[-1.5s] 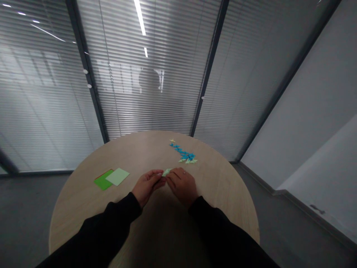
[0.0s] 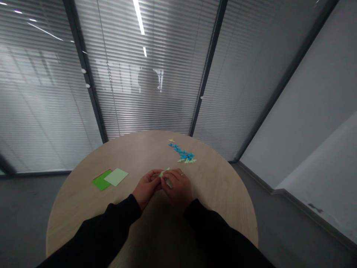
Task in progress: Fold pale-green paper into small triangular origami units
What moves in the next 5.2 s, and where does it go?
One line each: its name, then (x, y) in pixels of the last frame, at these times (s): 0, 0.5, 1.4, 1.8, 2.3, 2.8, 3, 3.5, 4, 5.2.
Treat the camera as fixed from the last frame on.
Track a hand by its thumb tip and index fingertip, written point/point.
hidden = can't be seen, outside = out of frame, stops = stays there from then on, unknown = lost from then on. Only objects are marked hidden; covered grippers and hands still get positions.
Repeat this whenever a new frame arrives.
right hand: (164, 178)/(161, 178) (164, 179)/(161, 179) (166, 177)/(167, 176) (164, 177)/(165, 178) (164, 178)/(164, 175) (166, 176)/(167, 173) (165, 177)/(166, 173) (165, 179)/(167, 176) stops

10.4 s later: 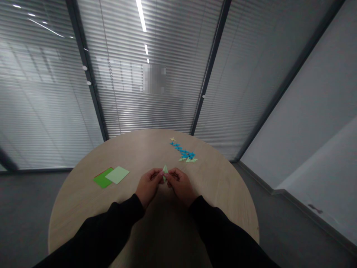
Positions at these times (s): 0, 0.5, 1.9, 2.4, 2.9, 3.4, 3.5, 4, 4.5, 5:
left hand: (165, 172)/(166, 173) (167, 172)/(167, 174) (168, 173)/(168, 175) (167, 174)/(167, 176) (166, 173)/(166, 176) (167, 174)/(166, 179) (168, 175)/(166, 180) (168, 175)/(168, 177) (168, 175)/(167, 180) (167, 176)/(167, 183)
right hand: (165, 174)/(167, 177) (167, 172)/(169, 174) (166, 175)/(167, 178) (165, 175)/(166, 178) (166, 175)/(168, 178) (167, 174)/(170, 176) (168, 173)/(169, 175) stops

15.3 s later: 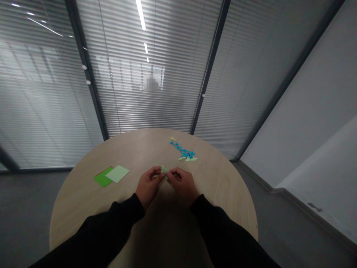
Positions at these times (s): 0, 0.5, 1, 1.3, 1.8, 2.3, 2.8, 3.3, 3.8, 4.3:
right hand: (167, 174)/(167, 177) (167, 177)/(167, 177) (170, 174)/(167, 172) (169, 174)/(166, 172) (169, 174)/(168, 175) (168, 175)/(168, 174) (169, 174)/(169, 175) (168, 175)/(169, 176) (168, 175)/(172, 172) (168, 175)/(168, 169)

